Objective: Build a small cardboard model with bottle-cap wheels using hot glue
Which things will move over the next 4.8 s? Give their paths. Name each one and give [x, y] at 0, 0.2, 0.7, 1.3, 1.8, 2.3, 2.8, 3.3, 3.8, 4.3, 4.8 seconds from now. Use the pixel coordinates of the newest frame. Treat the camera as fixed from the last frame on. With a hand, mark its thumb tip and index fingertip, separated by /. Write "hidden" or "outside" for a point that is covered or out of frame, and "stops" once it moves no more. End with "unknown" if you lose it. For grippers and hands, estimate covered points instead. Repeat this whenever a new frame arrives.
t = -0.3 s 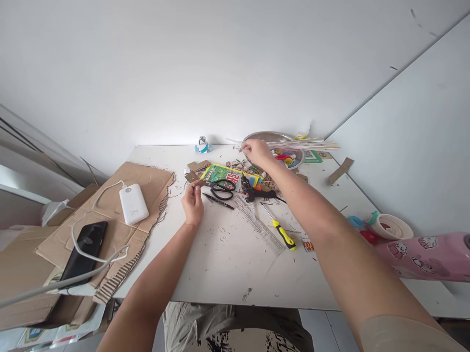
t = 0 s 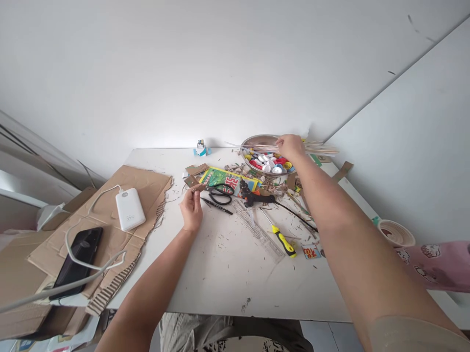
small cardboard model: [192, 183] [193, 180] [195, 180] [216, 206] [194, 199] [198, 200] [211, 204] stops
black scissors: [220, 194] [220, 194] [220, 194] [220, 194] [220, 194] [217, 194] [233, 217] [239, 223] [239, 228] [236, 223] [229, 238]
thin pale plastic straw: hidden hidden [264, 132] [228, 214] [217, 205] [208, 212] [215, 227] [216, 230] [216, 231] [215, 226] [222, 216]
left hand: [195, 188]/[201, 187] [196, 189]/[201, 186] [201, 190]/[205, 188] [229, 203]/[219, 204] [210, 189]/[199, 198] [212, 190]/[204, 193] [221, 196]/[214, 197] [226, 199]/[219, 199] [227, 200]/[221, 201] [224, 198]/[216, 198] [224, 201]/[216, 208]
right hand: [275, 145]/[267, 145] [260, 144]/[253, 145] [260, 124]/[252, 125] [225, 217]/[227, 223] [224, 212]/[220, 214] [219, 198]/[217, 197] [216, 220]/[229, 219] [218, 214]/[223, 224] [220, 215]/[226, 224] [214, 216]/[234, 225] [217, 223]/[222, 219]

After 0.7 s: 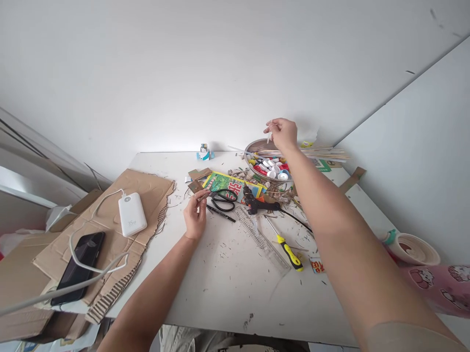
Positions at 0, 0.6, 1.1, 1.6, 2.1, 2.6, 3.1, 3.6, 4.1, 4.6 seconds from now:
small cardboard model: [196, 188] [217, 217] [194, 209] [199, 209] [212, 214] [218, 215] [218, 217] [215, 214] [215, 215] [215, 208]
black scissors: [222, 199] [222, 199] [222, 199] [220, 200] [235, 229] [240, 238] [240, 245] [238, 238] [230, 253] [230, 253]
thin pale plastic straw: [269, 136] [230, 223] [219, 212] [210, 220] [217, 236] [217, 240] [217, 241] [216, 235] [224, 225] [224, 217]
left hand: [203, 197]/[207, 194] [232, 213]/[221, 211] [212, 197]/[201, 205] [214, 197]/[206, 200] [223, 205]/[216, 204] [228, 208]/[222, 206] [229, 210]/[224, 208] [226, 207]/[219, 205] [225, 211]/[218, 216] [211, 199]/[220, 201]
right hand: [264, 128]/[256, 130] [227, 225]/[229, 232] [227, 219]/[222, 221] [222, 204]/[219, 203] [217, 230]/[232, 228] [219, 224]/[225, 233] [221, 225]/[228, 233] [216, 224]/[237, 234] [219, 231]/[224, 228] [229, 223]/[227, 229]

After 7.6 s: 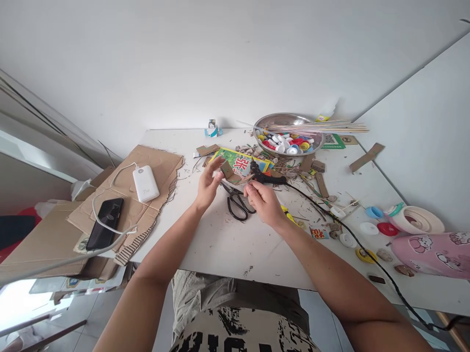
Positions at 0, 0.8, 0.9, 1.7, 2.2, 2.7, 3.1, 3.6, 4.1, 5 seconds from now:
small cardboard model: [228, 173] [232, 180] [231, 180] [233, 181] [216, 175] [211, 172] [217, 178] [217, 186] stops
black scissors: [235, 200] [235, 200] [235, 200] [235, 200] [233, 199] [245, 184] [246, 186] [250, 188] stops
thin pale plastic straw: [233, 186] [243, 187] [242, 187] [243, 187] [208, 204] [205, 200] [199, 201] [191, 193] [198, 191] [193, 194]
left hand: [218, 172]/[221, 157] [228, 185]/[231, 165] [228, 186]/[232, 166] [228, 185]/[229, 166] [213, 160]/[218, 165] [207, 157]/[214, 163] [219, 166]/[219, 174] [225, 181]/[221, 185] [227, 188]/[222, 193] [227, 187]/[224, 189]
right hand: [240, 181]/[246, 197] [239, 191]/[245, 203] [240, 192]/[244, 203] [238, 191]/[237, 199] [235, 204]/[234, 206] [237, 195]/[242, 190] [241, 192]/[245, 188] [249, 193]/[248, 185] [247, 196]/[243, 189] [250, 193]/[247, 191]

